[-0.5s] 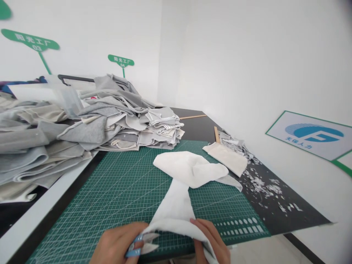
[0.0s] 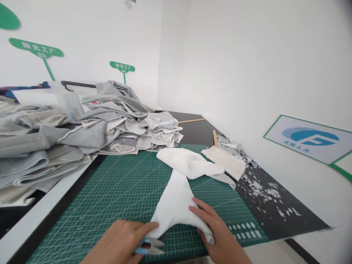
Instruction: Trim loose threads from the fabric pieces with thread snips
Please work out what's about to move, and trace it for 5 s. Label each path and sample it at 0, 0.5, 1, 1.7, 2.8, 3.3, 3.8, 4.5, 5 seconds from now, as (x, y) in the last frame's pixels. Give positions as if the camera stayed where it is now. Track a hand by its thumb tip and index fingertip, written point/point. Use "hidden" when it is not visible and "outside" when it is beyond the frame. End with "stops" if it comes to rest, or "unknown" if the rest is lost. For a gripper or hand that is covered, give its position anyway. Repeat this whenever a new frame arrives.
blue-handled thread snips: (149, 246) (109, 217) (141, 184) (146, 183) (151, 183) (146, 185) (146, 185) (148, 185) (149, 184)
white triangular fabric piece: (177, 202) (175, 203) (179, 204) (183, 205) (175, 215) (190, 152) (214, 42) (119, 96) (119, 96)
white rounded fabric piece: (188, 163) (188, 163) (188, 163) (188, 163) (188, 163) (188, 163) (188, 163) (188, 163) (182, 188)
left hand: (131, 248)/(159, 227) (122, 208)/(129, 194) (149, 185)/(152, 175) (150, 186)/(157, 181) (151, 183)/(157, 181) (149, 183)/(157, 181) (148, 183)/(156, 180) (149, 185)/(157, 181) (153, 185)/(157, 179)
right hand: (202, 226)/(192, 206) (182, 232)/(174, 218) (155, 241)/(148, 232) (147, 230)/(143, 230) (179, 226)/(172, 202) unknown

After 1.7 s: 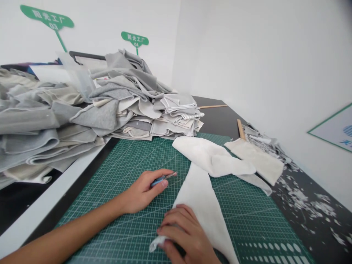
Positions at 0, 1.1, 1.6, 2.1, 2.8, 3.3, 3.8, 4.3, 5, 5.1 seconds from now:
blue-handled thread snips: (162, 179) (167, 179) (162, 180) (162, 180) (164, 180) (166, 180) (185, 170) (203, 160) (190, 169) (191, 169)
white triangular fabric piece: (199, 202) (191, 210) (222, 150) outside (131, 70) stops
white rounded fabric piece: (210, 157) (210, 157) (210, 157) (210, 157) (210, 157) (199, 183) (180, 165) (188, 178) stops
left hand: (168, 183)/(175, 176) (168, 179)/(175, 177) (167, 180)/(174, 177) (165, 180)/(173, 175) (166, 182)/(174, 176) (171, 183)/(175, 175) (198, 126)/(197, 123) (211, 162)/(212, 161) (198, 172)/(201, 169) (198, 172)/(201, 169)
right hand: (164, 238)/(159, 237) (200, 235)/(193, 205) unknown

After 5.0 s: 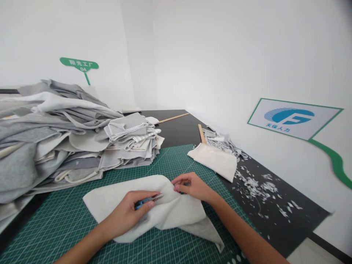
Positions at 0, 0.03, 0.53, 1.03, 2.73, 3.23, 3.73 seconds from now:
blue-handled thread snips: (147, 200) (148, 200) (144, 195) (130, 189) hidden hidden hidden
white rounded fabric piece: (157, 205) (157, 205) (157, 205) (154, 205) hidden (48, 103) (48, 103)
left hand: (155, 201)/(161, 193) (155, 201)/(161, 194) (151, 194)/(155, 188) (136, 190)/(141, 183) unknown

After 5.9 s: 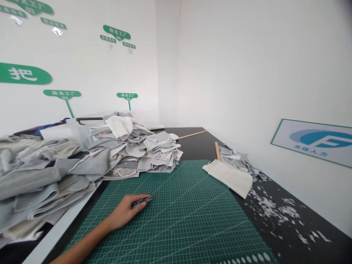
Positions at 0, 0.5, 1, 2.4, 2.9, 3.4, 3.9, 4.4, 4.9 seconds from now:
blue-handled thread snips: (141, 201) (147, 194) (149, 193) (147, 196) (138, 202) (155, 195) (160, 203) (160, 210) (163, 211)
gray fabric piece with white seams: (159, 140) (159, 140) (159, 140) (188, 127) (179, 208) (170, 219) (173, 222) (176, 218) (175, 218)
left hand: (146, 203)/(148, 196) (150, 198)/(155, 191) (151, 194)/(156, 187) (151, 198)/(154, 191) (143, 205)/(146, 196) (160, 196)/(163, 187) (166, 203)/(170, 196) (162, 213)/(169, 201) (162, 217)/(170, 206)

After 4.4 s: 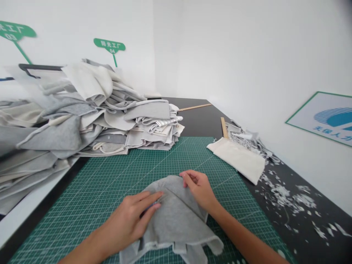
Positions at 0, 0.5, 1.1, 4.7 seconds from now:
blue-handled thread snips: (154, 203) (158, 205) (161, 229) (183, 207)
gray fabric piece with white seams: (175, 216) (175, 217) (172, 217) (170, 197)
left hand: (156, 207)/(167, 192) (156, 213)/(167, 198) (160, 231)/(173, 212) (190, 208)/(196, 194)
right hand: (183, 172)/(182, 181) (183, 176)/(179, 179) (186, 183)/(181, 181) (195, 203)/(189, 215)

